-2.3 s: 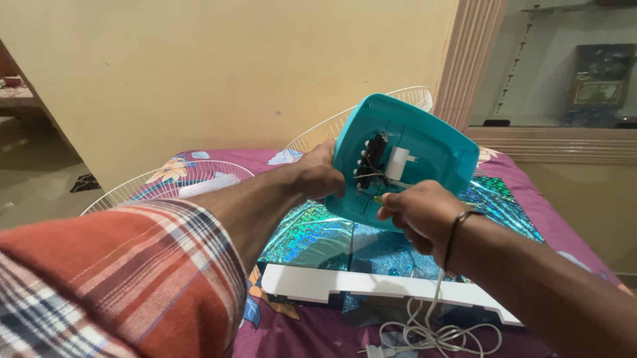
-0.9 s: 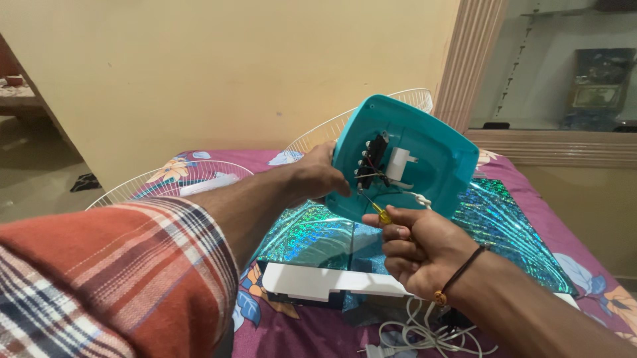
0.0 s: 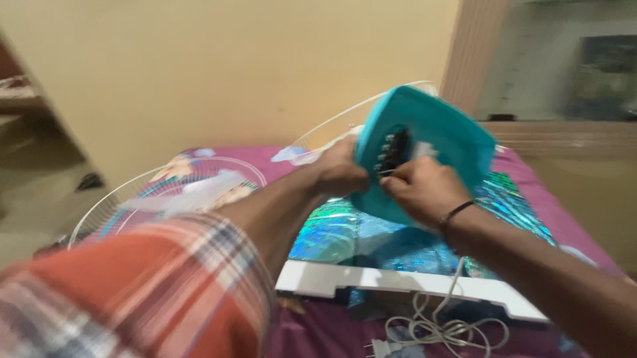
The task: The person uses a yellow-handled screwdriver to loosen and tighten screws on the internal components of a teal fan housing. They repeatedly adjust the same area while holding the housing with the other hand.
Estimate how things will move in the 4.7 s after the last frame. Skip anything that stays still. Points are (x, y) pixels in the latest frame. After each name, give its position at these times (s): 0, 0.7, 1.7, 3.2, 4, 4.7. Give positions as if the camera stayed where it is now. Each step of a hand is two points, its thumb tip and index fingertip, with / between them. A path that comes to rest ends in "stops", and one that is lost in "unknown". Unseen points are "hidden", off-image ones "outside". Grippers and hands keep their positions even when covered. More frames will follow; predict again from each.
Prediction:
yellow-handled screwdriver: hidden (390, 202) (387, 197) (394, 213) stops
left hand: (369, 186)/(378, 148) (360, 188)/(364, 154) (346, 179)/(356, 150) (365, 190)/(362, 153) stops
right hand: (384, 180)/(392, 185) (398, 203)/(388, 217) (408, 214)/(406, 215) (405, 208)/(379, 216) stops

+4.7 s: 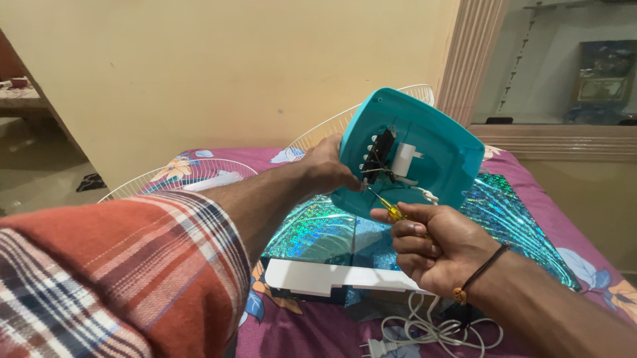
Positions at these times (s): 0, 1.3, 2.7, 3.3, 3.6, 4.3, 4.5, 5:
yellow-handled screwdriver: (393, 212) (384, 194) (391, 209) (390, 202) (384, 193) (400, 194) (399, 208) (382, 213)
left hand: (363, 190)/(359, 153) (352, 190)/(349, 152) (363, 188)/(359, 152) (359, 190)/(361, 153) (355, 191)/(352, 153) (346, 187)/(349, 153) (346, 189)/(353, 157) (354, 192)/(352, 155)
right hand: (403, 208)/(376, 213) (384, 192)/(388, 200) (403, 205)/(374, 213) (398, 195)/(385, 214) (392, 200)/(395, 202) (409, 186)/(393, 204) (408, 200)/(388, 208) (387, 205)/(370, 215)

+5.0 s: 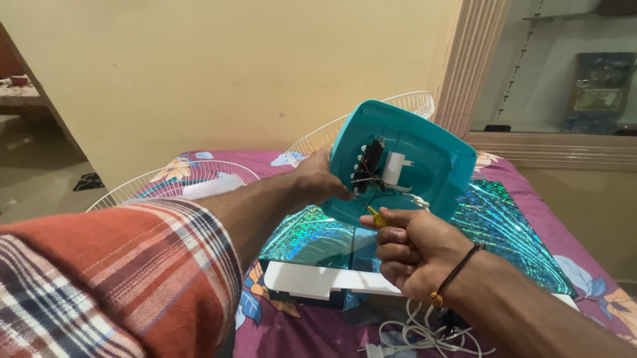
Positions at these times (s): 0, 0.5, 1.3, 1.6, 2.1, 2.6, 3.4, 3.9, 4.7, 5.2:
yellow-handled screwdriver: (379, 219) (381, 219) (376, 200) (375, 200) (411, 194) (404, 203) (379, 216) (379, 222) (387, 205) (391, 194)
left hand: (352, 197)/(350, 161) (349, 198)/(350, 161) (339, 192)/(357, 173) (354, 177)/(358, 170) (359, 164)/(350, 143) (367, 165)/(353, 117) (347, 177)/(351, 120) (346, 178)/(347, 118) (344, 176)/(342, 117) (344, 172)/(352, 123)
right hand: (384, 211)/(367, 221) (388, 210)/(370, 222) (390, 214)/(397, 216) (396, 214)/(389, 204) (408, 200)/(404, 207) (407, 213)/(402, 222) (389, 214)/(367, 221) (387, 218)/(367, 225) (382, 225)/(384, 218) (398, 200)/(393, 212)

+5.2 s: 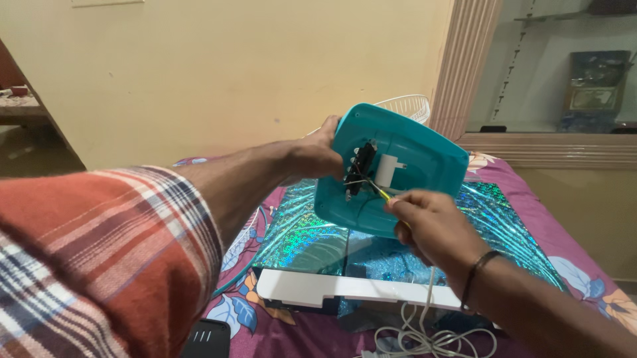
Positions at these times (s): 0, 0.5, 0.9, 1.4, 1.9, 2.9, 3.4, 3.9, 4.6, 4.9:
yellow-handled screwdriver: (387, 199) (376, 224) (376, 223) (375, 222) (375, 222) (377, 223) (375, 225) (376, 223) (378, 212) (379, 206)
left hand: (340, 177)/(347, 128) (340, 177)/(354, 122) (342, 177)/(357, 124) (339, 174)/(360, 123) (317, 138)/(334, 149) (339, 202)/(333, 169) (336, 202)/(336, 170) (336, 201)/(333, 170) (332, 200)/(337, 168) (331, 198)/(334, 166)
right hand: (394, 204)/(389, 216) (389, 221)/(367, 226) (387, 220)/(366, 226) (383, 215)/(365, 226) (382, 235)/(369, 207) (389, 216)/(368, 224) (388, 219)/(364, 225) (389, 218)/(367, 225) (387, 224)/(383, 217) (390, 218)/(393, 209)

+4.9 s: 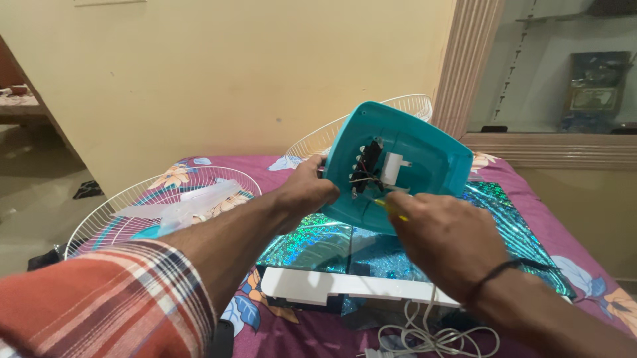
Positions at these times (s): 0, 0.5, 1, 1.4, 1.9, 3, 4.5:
yellow-handled screwdriver: (386, 206) (562, 218) (535, 239) (499, 237) (502, 250) stops
left hand: (336, 198)/(339, 165) (341, 175)/(312, 142) (490, 217)/(482, 171) (506, 240)/(499, 192) (506, 230)/(500, 193) (318, 215)/(324, 197) (350, 182)/(336, 147)
right hand: (396, 218)/(399, 209) (558, 232)/(547, 232) (531, 256)/(537, 253) (497, 248)/(509, 253) (528, 253)/(544, 248) (390, 203)/(385, 209) (356, 202)/(351, 209)

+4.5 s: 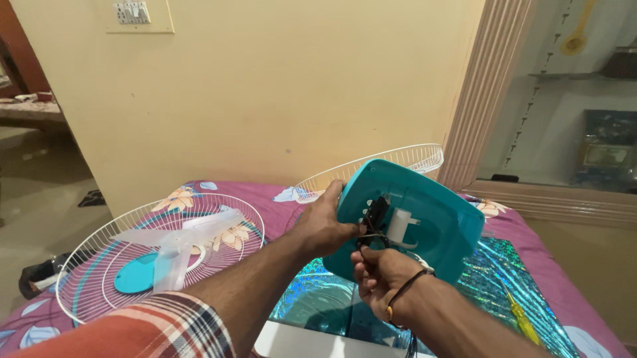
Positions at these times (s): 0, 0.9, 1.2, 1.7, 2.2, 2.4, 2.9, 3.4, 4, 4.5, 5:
small metal screw: (360, 250) (400, 258) (424, 266) (523, 340) outside outside outside hidden hidden hidden hidden
left hand: (362, 232)/(350, 194) (357, 231)/(335, 186) (412, 252)/(413, 225) (509, 318)/(512, 319) outside outside outside outside outside (419, 264)/(417, 256) (387, 197)/(385, 155)
right hand: (366, 249)/(360, 257) (407, 260)/(403, 260) (445, 268)/(438, 271) (537, 325)/(520, 326) outside outside outside outside outside (488, 324)/(473, 315) (464, 283)/(452, 282)

